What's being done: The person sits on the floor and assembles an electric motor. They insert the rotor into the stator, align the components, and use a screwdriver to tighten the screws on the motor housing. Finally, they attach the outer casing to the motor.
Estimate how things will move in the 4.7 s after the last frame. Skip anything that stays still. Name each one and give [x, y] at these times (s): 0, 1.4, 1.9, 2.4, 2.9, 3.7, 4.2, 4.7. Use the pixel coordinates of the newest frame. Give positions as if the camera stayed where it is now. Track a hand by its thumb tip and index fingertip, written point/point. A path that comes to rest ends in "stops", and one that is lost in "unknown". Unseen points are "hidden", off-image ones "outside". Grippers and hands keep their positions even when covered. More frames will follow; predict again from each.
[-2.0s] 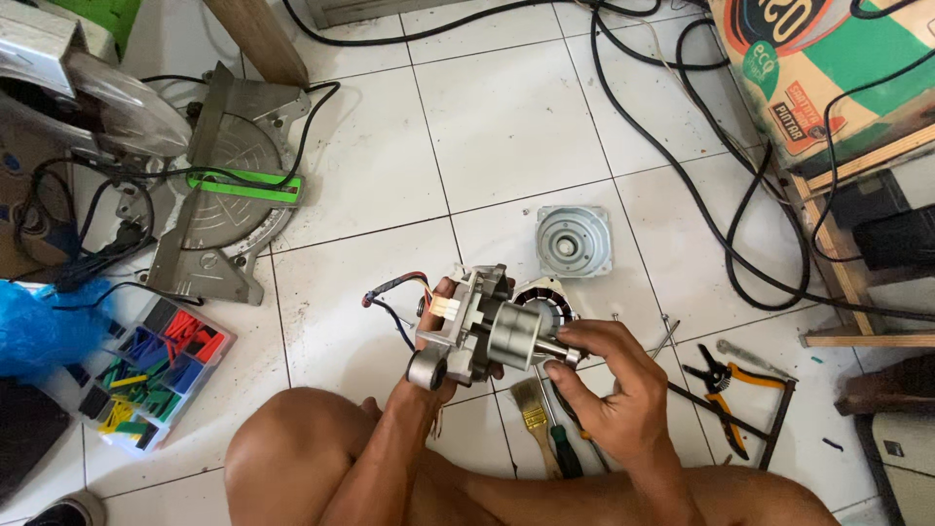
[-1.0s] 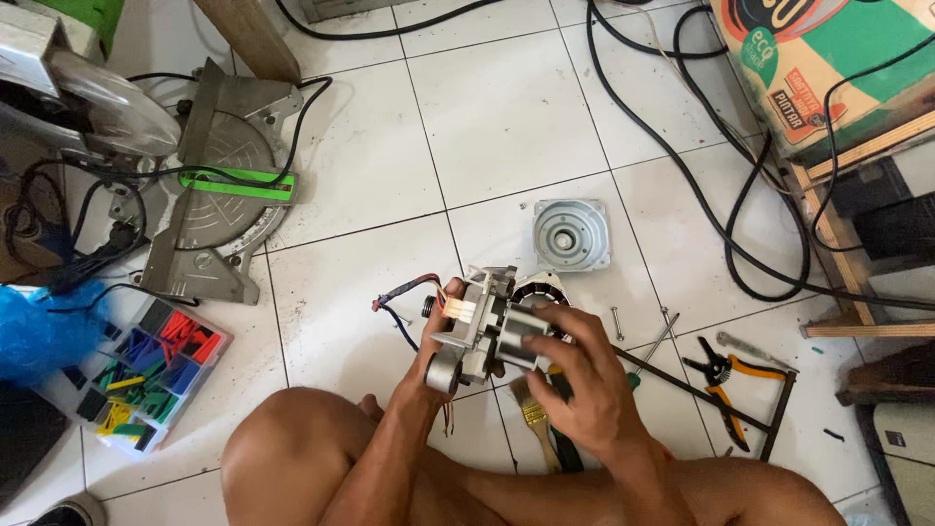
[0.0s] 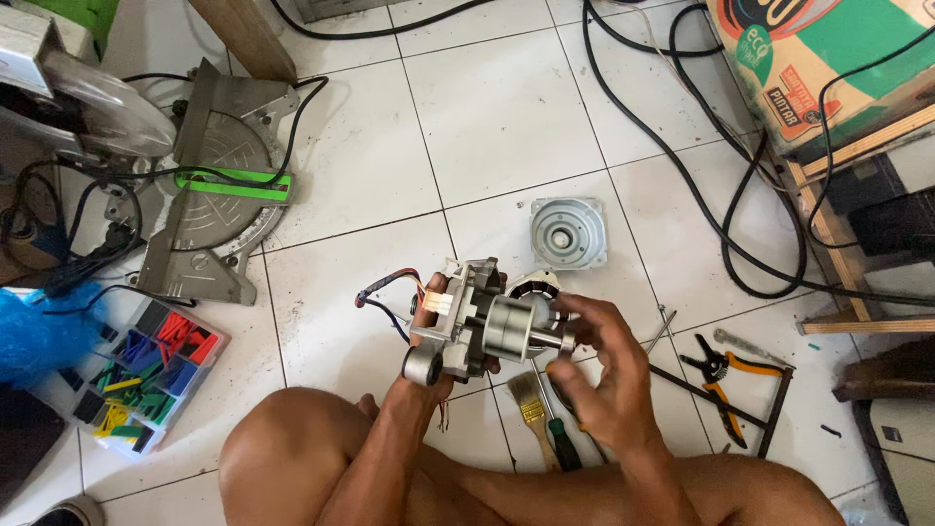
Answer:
metal motor housing with rotor and wires: [473, 320] [474, 356] [475, 359] [416, 312] [399, 301] [405, 298] [425, 304] [471, 326]
motor stator ring with green label: [535, 300] [535, 300] [535, 300] [535, 300] [535, 300] [526, 321] [604, 374] [652, 387]
left hand: [437, 283]/[497, 285] [483, 309]/[543, 313] [469, 313]/[487, 320] [403, 298]/[510, 293] [413, 288]/[489, 269] [417, 288]/[459, 258] [385, 282]/[465, 258] [434, 289]/[506, 281]
right hand: [562, 368]/[564, 308] [629, 402]/[513, 344] [631, 392]/[509, 343] [620, 317]/[617, 293] [490, 345]/[544, 273] [500, 352]/[536, 290] [676, 408]/[635, 303] [631, 460]/[715, 333]

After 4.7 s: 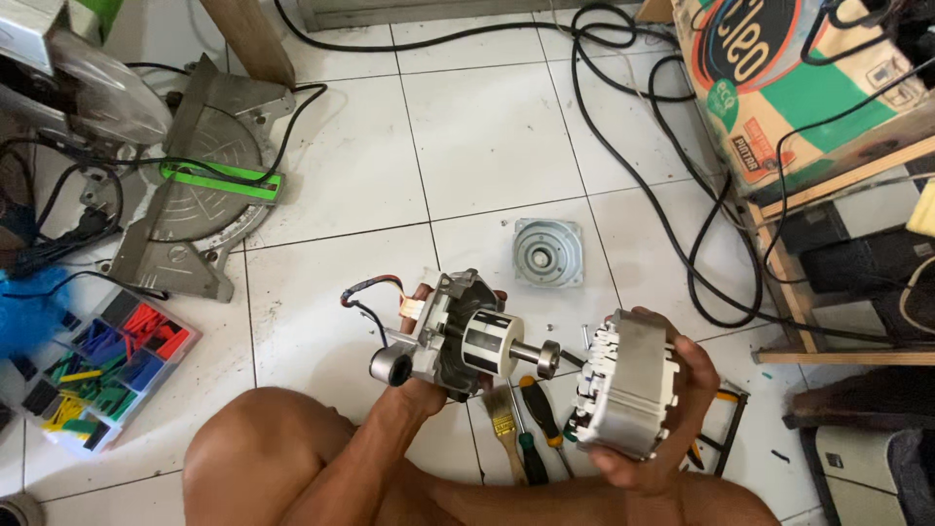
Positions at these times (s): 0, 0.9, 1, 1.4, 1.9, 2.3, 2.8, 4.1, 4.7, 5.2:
metal motor housing with rotor and wires: [454, 333] [463, 346] [463, 346] [464, 348] [464, 349] [464, 350] [463, 350] [460, 351] [463, 355] [466, 356]
motor stator ring with green label: [628, 384] [604, 385] [601, 384] [590, 384] [577, 383] [573, 383] [550, 384] [523, 384] stops
left hand: [422, 294]/[491, 292] [450, 323]/[510, 343] [440, 306]/[523, 329] [449, 313]/[517, 324] [446, 314]/[503, 333] [450, 313]/[499, 334] [451, 311]/[503, 320] [441, 324]/[471, 313] stops
right hand: [603, 461]/[682, 346] [542, 443]/[639, 349] [537, 443]/[634, 348] [525, 439]/[620, 345] [518, 430]/[609, 344] [511, 434]/[600, 344] [501, 437]/[582, 343] [484, 438]/[557, 339] stops

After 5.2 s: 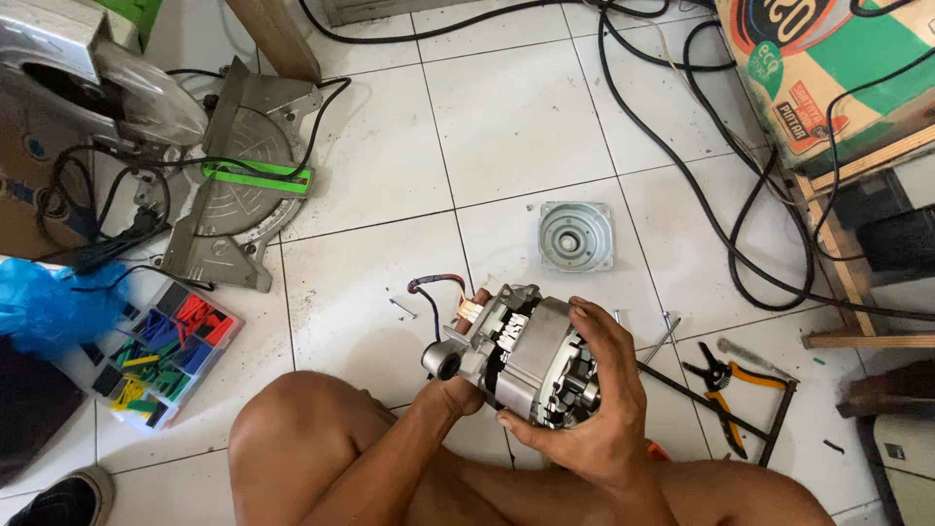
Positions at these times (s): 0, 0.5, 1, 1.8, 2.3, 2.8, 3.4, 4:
metal motor housing with rotor and wires: [489, 340] [490, 339] [494, 341] [488, 345] [494, 357] [496, 354] [496, 359] [511, 340]
motor stator ring with green label: [544, 364] [542, 363] [541, 364] [528, 368] [532, 380] [535, 377] [536, 382] [558, 359]
left hand: [467, 307]/[495, 302] [478, 309]/[513, 301] [474, 320]/[501, 305] [473, 320]/[506, 307] [478, 340]/[500, 315] [483, 318]/[507, 305] [488, 348]/[510, 316] [489, 295]/[543, 315]
right hand: [504, 414]/[578, 322] [501, 412]/[575, 320] [499, 415]/[572, 323] [488, 444]/[563, 319] [494, 445]/[574, 328] [496, 441]/[581, 327] [495, 441]/[583, 333] [527, 396]/[603, 311]

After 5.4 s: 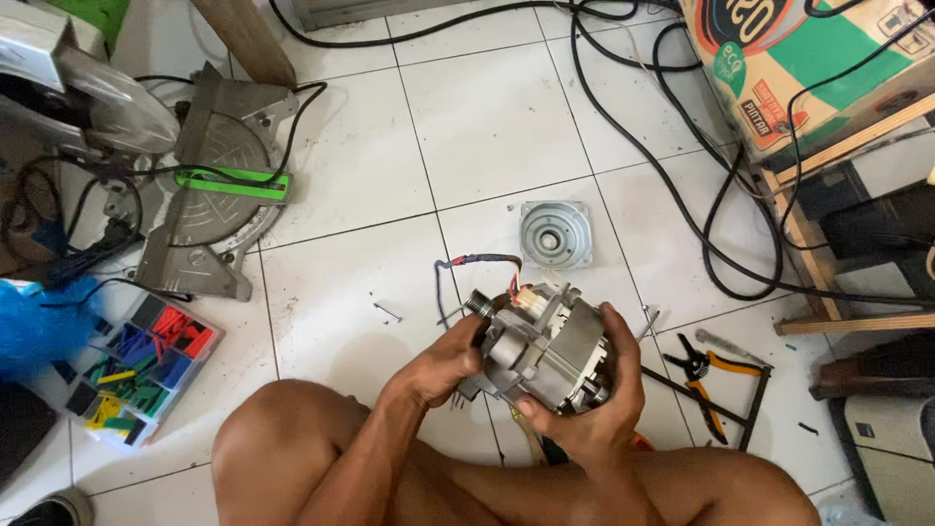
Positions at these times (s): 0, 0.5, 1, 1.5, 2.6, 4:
metal motor housing with rotor and wires: [520, 336] [478, 339] [512, 343] [527, 317] [533, 346] [473, 318]
motor stator ring with green label: [565, 359] [513, 365] [533, 388] [532, 352] [532, 398] [477, 365]
left hand: [475, 354]/[541, 337] [456, 302]/[481, 301] [497, 306]/[518, 356] [507, 337]/[494, 302] [495, 373]/[502, 344] [420, 329]/[448, 314]
right hand: [525, 403]/[610, 318] [512, 417]/[553, 316] [608, 328]/[564, 329] [611, 336]/[565, 320] [616, 385]/[562, 352] [526, 409]/[530, 315]

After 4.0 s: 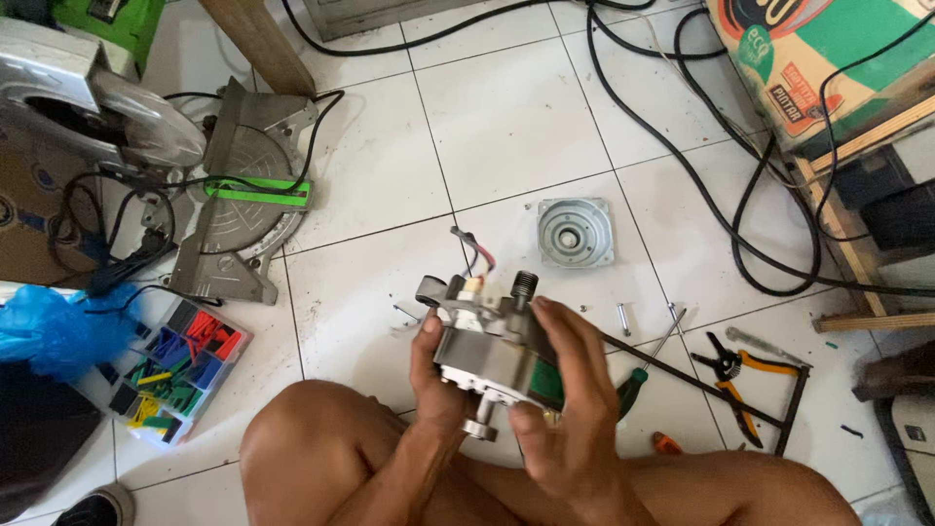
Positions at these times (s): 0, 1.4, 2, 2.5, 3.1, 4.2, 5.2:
metal motor housing with rotor and wires: [489, 319] [551, 347] [504, 333] [527, 333] [529, 340] [500, 335] [512, 323]
motor stator ring with green label: [494, 365] [548, 399] [507, 391] [523, 395] [519, 395] [496, 396] [505, 371]
left hand: [436, 330]/[464, 315] [560, 425]/[520, 334] [474, 392]/[467, 311] [473, 335]/[502, 284] [470, 325]/[515, 318] [429, 324]/[473, 286] [443, 315]/[479, 301]
right hand: [538, 411]/[544, 315] [699, 401]/[594, 352] [514, 434]/[561, 330] [498, 427]/[565, 343] [493, 417]/[554, 340] [472, 434]/[546, 345] [492, 407]/[559, 311]

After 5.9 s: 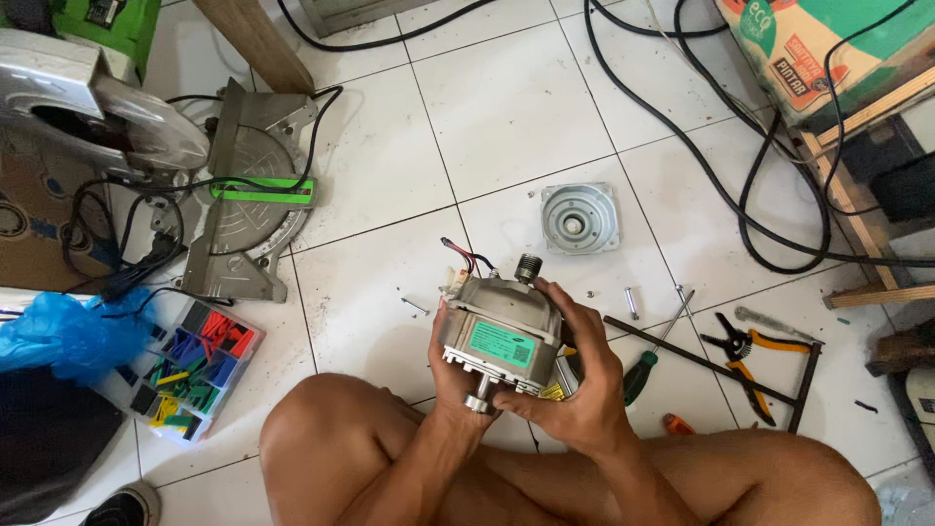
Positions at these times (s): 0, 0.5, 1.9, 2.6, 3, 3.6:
metal motor housing with rotor and wires: [507, 302] [499, 312] [561, 289] [511, 286] [551, 270] [530, 297]
motor stator ring with green label: [500, 348] [491, 361] [586, 333] [522, 323] [552, 311] [500, 336]
left hand: [445, 307]/[497, 295] [443, 312]/[486, 295] [481, 332]/[518, 293] [445, 283]/[516, 278] [497, 303]/[517, 288] [484, 320]/[500, 300]
right hand: [497, 401]/[558, 292] [493, 426]/[551, 304] [657, 322]/[613, 299] [564, 340]/[565, 303] [573, 330]/[605, 298] [487, 401]/[544, 324]

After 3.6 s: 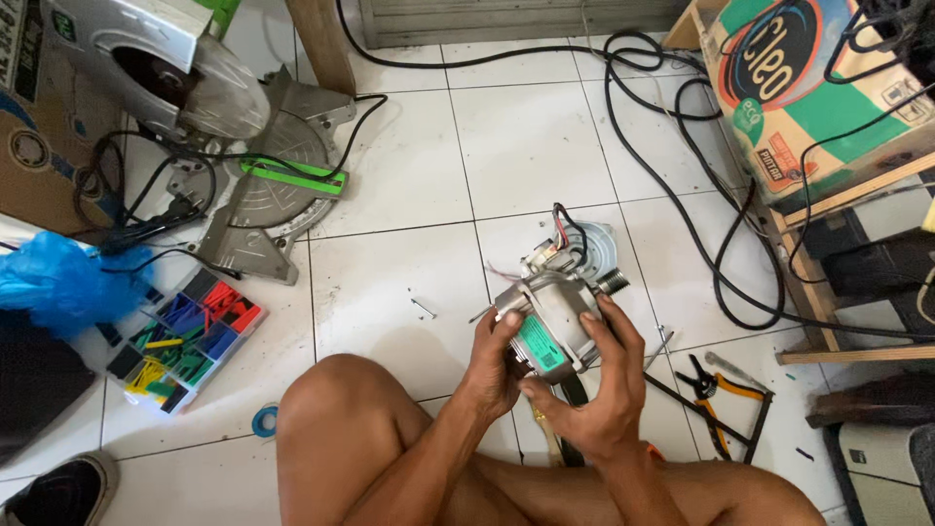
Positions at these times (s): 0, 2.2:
metal motor housing with rotor and wires: [570, 304] [600, 360]
motor stator ring with green label: [538, 335] [557, 378]
left hand: [520, 321]/[527, 308] [550, 390]/[559, 321]
right hand: [531, 387]/[593, 323] [806, 332]/[742, 403]

